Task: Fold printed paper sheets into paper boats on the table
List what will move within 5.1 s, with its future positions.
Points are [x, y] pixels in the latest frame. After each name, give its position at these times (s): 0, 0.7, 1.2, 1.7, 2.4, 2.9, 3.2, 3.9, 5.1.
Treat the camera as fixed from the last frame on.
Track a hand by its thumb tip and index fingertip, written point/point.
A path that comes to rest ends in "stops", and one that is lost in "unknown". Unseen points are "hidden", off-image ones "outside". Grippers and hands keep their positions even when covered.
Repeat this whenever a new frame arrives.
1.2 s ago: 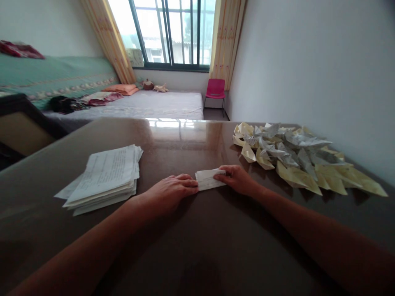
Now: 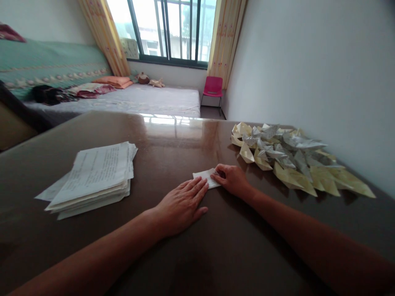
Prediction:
folded white printed paper sheet: [206, 178] [209, 177] [210, 178] [213, 169] [211, 177] [206, 177] [205, 177] [205, 175] [206, 179]
left hand: [207, 211]/[210, 186] [203, 214]/[208, 186] [198, 192]/[194, 184] [204, 185]/[209, 172] [204, 190]/[207, 187] [195, 193]/[203, 192] [196, 193]/[202, 192] [199, 196]/[209, 190] [198, 196]/[203, 192]
right hand: [213, 175]/[218, 178] [205, 216]/[205, 184] [217, 191]/[218, 176] [221, 171]/[221, 150] [216, 193]/[214, 173] [215, 186]/[221, 191] [214, 183]/[222, 186] [215, 183]/[216, 179] [220, 176]/[217, 177]

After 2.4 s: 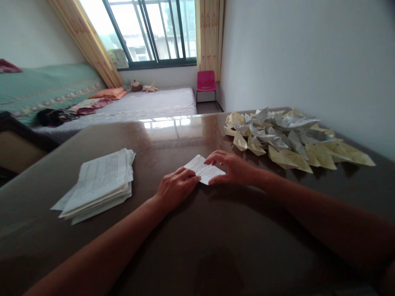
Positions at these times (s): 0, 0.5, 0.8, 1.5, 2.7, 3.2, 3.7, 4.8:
left hand: [198, 182]/[201, 179] [190, 186]/[198, 184] [191, 186]/[197, 185] [194, 188]/[204, 182] [193, 188]/[197, 184] [197, 185]/[197, 187] [198, 179]/[194, 181] [198, 178]/[198, 174]
right hand: [208, 183]/[205, 165] [209, 177]/[216, 181] [209, 174]/[217, 176] [209, 174]/[210, 170] [214, 167]/[211, 168] [213, 185]/[208, 186] [213, 183]/[208, 183] [216, 189]/[208, 192]

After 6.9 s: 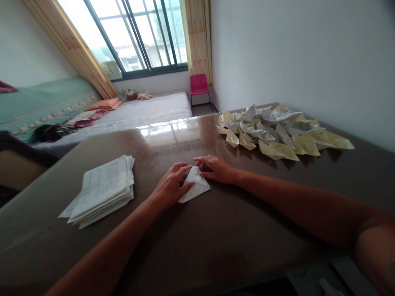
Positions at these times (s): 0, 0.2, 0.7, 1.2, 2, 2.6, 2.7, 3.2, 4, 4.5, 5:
folded white printed paper sheet: [195, 184] [197, 190] [206, 196] [198, 177] [194, 174] stops
left hand: [193, 183]/[193, 167] [195, 187]/[193, 162] [196, 186]/[192, 159] [186, 173]/[190, 168] [193, 188]/[195, 180] [190, 183]/[194, 183] [191, 183]/[194, 183] [190, 183]/[193, 183] [189, 179]/[190, 180] [186, 173]/[187, 172] [190, 185]/[197, 176]
right hand: [201, 175]/[193, 161] [201, 178]/[191, 161] [201, 181]/[190, 162] [200, 181]/[199, 169] [204, 180]/[201, 180] [207, 176]/[204, 178] [207, 176]/[204, 179] [207, 177]/[204, 179] [204, 173]/[205, 175] [204, 171]/[207, 170] [205, 171]/[207, 169]

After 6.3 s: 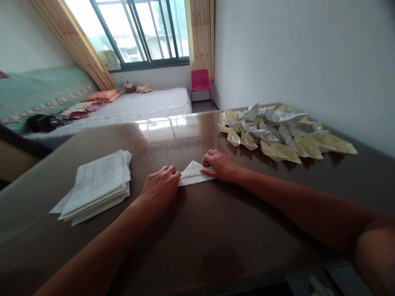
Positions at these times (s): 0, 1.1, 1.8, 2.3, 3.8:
folded white printed paper sheet: [194, 173] [201, 193] [202, 193] [204, 195] [199, 169]
left hand: [175, 180]/[177, 182] [200, 190]/[192, 179] [197, 186]/[196, 164] [198, 186]/[197, 165] [188, 170]/[190, 169]
right hand: [202, 171]/[205, 166] [203, 182]/[207, 175] [206, 177]/[206, 174] [203, 179]/[203, 178] [211, 170]/[210, 165]

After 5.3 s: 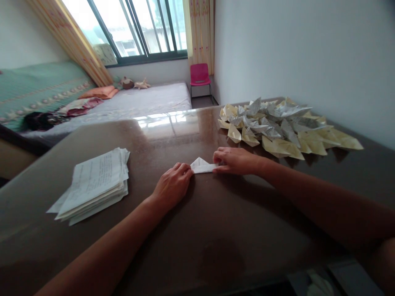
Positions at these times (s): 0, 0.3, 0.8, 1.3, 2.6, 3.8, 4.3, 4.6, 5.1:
folded white printed paper sheet: [201, 167] [200, 168] [199, 169] [200, 170] [202, 169] [195, 166] [201, 176] [201, 175] [203, 174]
left hand: [189, 177]/[192, 177] [197, 175]/[199, 165] [199, 181]/[202, 176] [199, 178]/[206, 171] [198, 173]/[203, 163] [201, 176]/[205, 172] [188, 182]/[198, 185] [196, 178]/[196, 180] [201, 172]/[203, 164]
right hand: [215, 170]/[217, 163] [212, 173]/[213, 171] [215, 174]/[212, 165] [211, 169]/[210, 169] [209, 168]/[209, 168] [207, 168]/[215, 178] [215, 160]/[213, 162] [210, 159]/[209, 161] [212, 160]/[209, 162]

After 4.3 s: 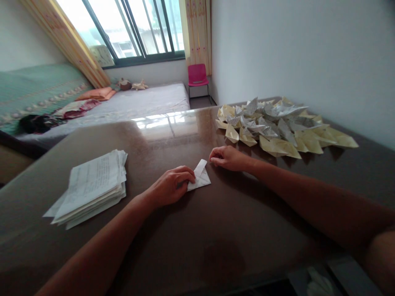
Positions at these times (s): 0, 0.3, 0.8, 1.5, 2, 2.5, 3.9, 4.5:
folded white printed paper sheet: [199, 177] [200, 176] [202, 174] [202, 174] [201, 175] [202, 174] [195, 166] [193, 167]
left hand: [186, 183]/[197, 185] [194, 179]/[195, 181] [199, 173]/[201, 165] [197, 175]/[204, 165] [197, 175]/[204, 166] [197, 174]/[202, 163] [192, 168]/[192, 175] [195, 167]/[195, 171]
right hand: [213, 160]/[211, 162] [208, 160]/[207, 162] [211, 161]/[207, 163] [211, 161]/[206, 164] [211, 165]/[203, 164] [214, 169]/[200, 164] [211, 163]/[206, 165] [206, 166]/[206, 166]

